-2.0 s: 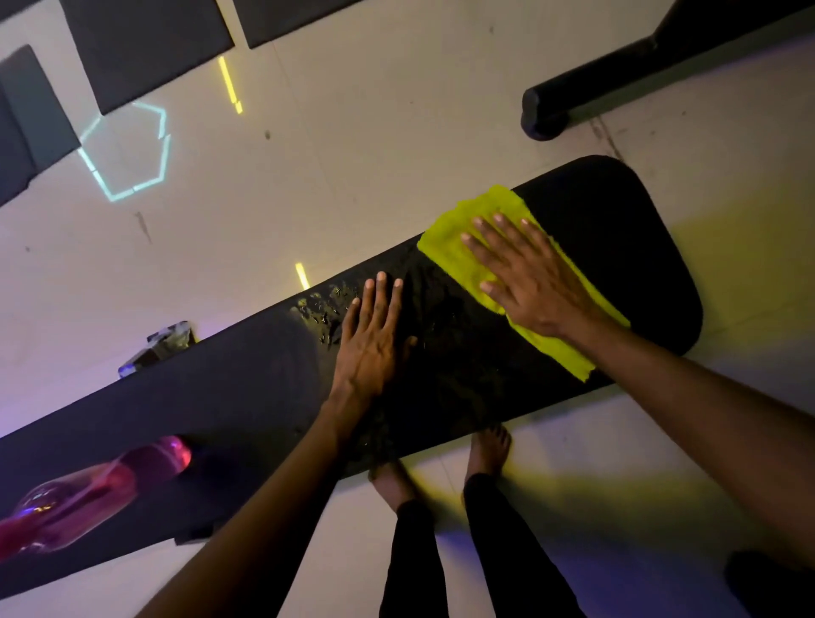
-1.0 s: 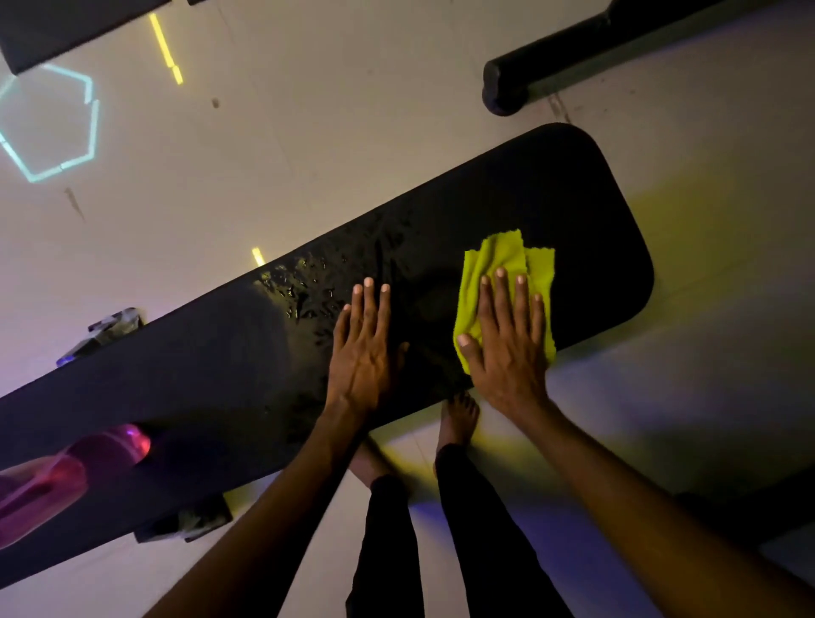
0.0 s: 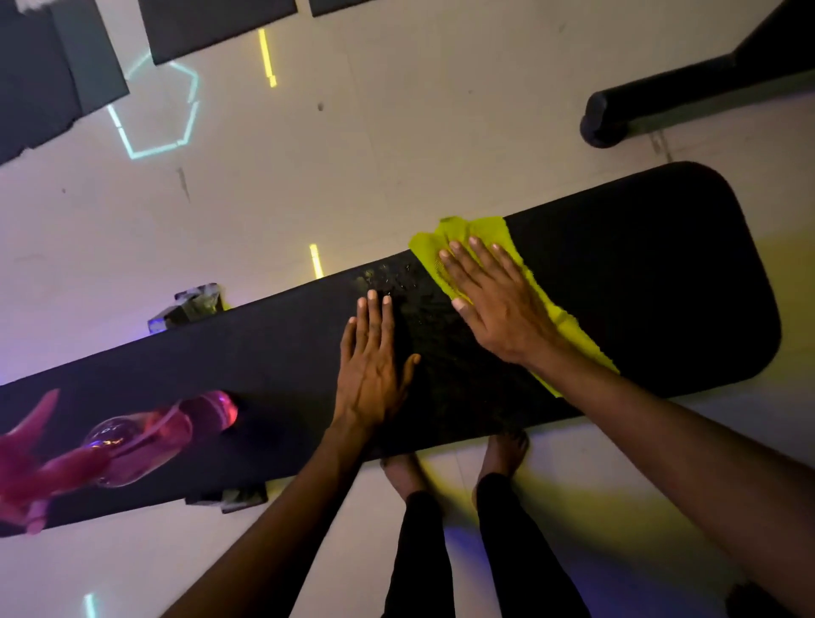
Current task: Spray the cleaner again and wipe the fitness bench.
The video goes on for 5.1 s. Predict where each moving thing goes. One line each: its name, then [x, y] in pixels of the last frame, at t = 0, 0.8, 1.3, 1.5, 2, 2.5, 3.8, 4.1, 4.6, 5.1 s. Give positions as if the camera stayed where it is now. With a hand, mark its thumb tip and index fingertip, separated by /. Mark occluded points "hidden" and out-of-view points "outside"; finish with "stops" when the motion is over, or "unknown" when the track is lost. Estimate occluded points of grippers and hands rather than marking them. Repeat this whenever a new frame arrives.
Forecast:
yellow cloth: [497, 287] [507, 296] [543, 321] [551, 351] [504, 329] [434, 312] [375, 386] [368, 376] [343, 353] [387, 357]
left hand: [414, 348]/[382, 299] [401, 374]/[371, 327] [399, 386]/[370, 339] [402, 386]/[370, 339] [361, 394]/[331, 348] [346, 405]/[313, 360] [317, 449]/[280, 404] [308, 460]/[272, 416] [307, 461]/[268, 417] [318, 441]/[277, 396]
right hand: [456, 298]/[448, 252] [473, 320]/[497, 270] [512, 334]/[557, 296] [501, 377]/[556, 354] [471, 354]/[497, 312] [399, 325]/[416, 276] [365, 442]/[351, 392] [339, 376]/[335, 327] [308, 355]/[301, 304] [357, 355]/[381, 306]

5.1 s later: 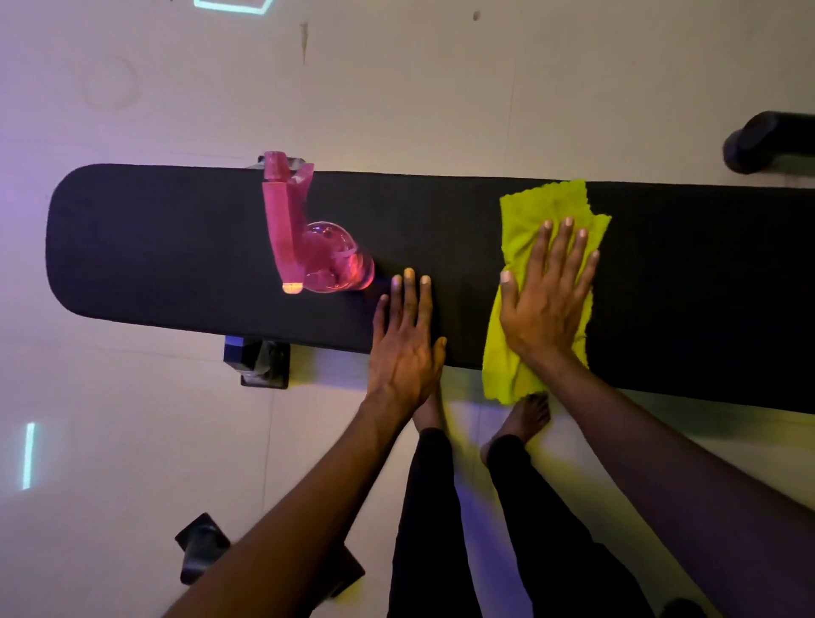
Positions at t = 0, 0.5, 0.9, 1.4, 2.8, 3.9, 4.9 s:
yellow cloth: [541, 280] [602, 303] [597, 292] [510, 263] [490, 282] [492, 294] [482, 289]
left hand: [443, 335]/[420, 278] [486, 330]/[472, 271] [493, 340]/[482, 281] [432, 339]/[398, 289] [419, 351]/[392, 296] [474, 302]/[457, 300] [435, 279]/[421, 283]
right hand: [512, 268]/[556, 229] [576, 337]/[617, 295] [553, 308]/[589, 265] [456, 248]/[484, 193] [487, 319]/[487, 268] [520, 299]/[538, 302] [492, 289]/[512, 298]

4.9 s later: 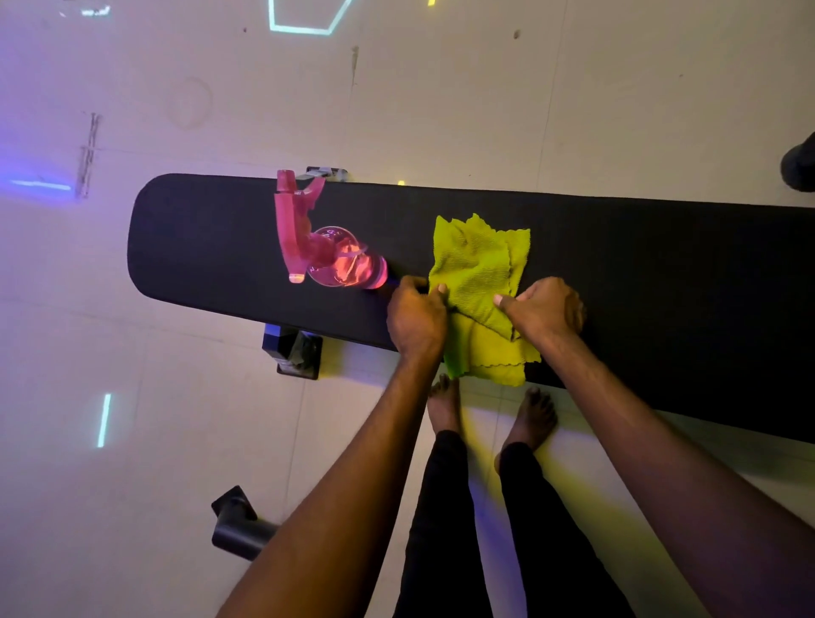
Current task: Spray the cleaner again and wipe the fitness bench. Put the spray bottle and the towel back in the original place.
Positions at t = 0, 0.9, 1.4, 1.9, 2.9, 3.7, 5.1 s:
yellow cloth: [484, 293] [521, 262] [525, 285] [528, 284] [432, 289] [471, 272] hidden
pink spray bottle: [325, 248] [325, 248] [325, 248] [325, 248] [325, 248] [311, 202] hidden
left hand: [440, 282]/[428, 285] [461, 255]/[462, 243] [475, 264]/[484, 245] [482, 277]/[492, 250] [347, 267]/[275, 216] [334, 178]/[320, 112] unknown
right hand: [493, 294]/[514, 304] [567, 269]/[570, 239] [575, 283]/[584, 258] [537, 312]/[535, 264] [426, 274]/[436, 269] [476, 253]/[482, 239] unknown

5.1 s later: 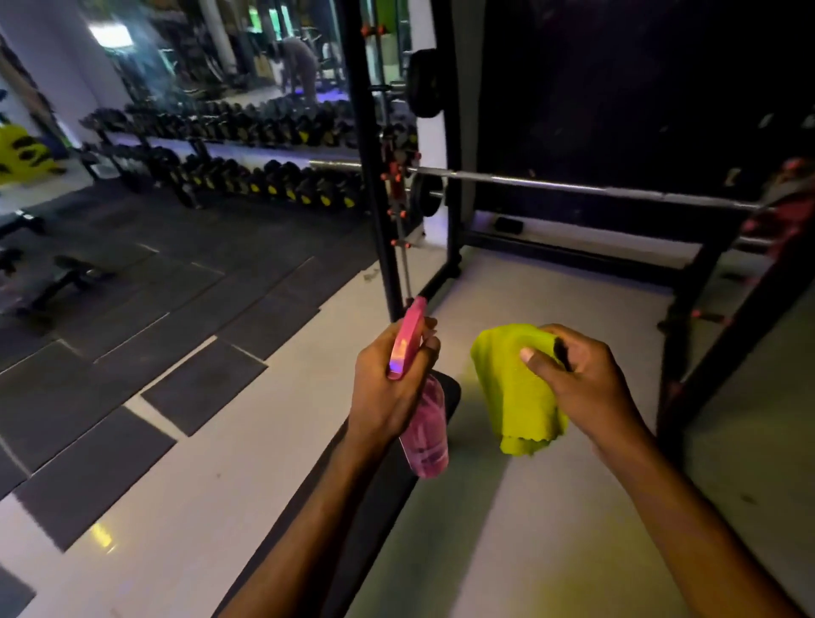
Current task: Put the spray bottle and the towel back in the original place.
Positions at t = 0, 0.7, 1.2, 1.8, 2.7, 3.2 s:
yellow cloth: [517, 385] outside hidden hidden outside outside
pink spray bottle: [419, 395] outside hidden hidden outside outside
left hand: [430, 338]/[431, 331] outside unknown
right hand: [518, 350]/[519, 350] outside unknown

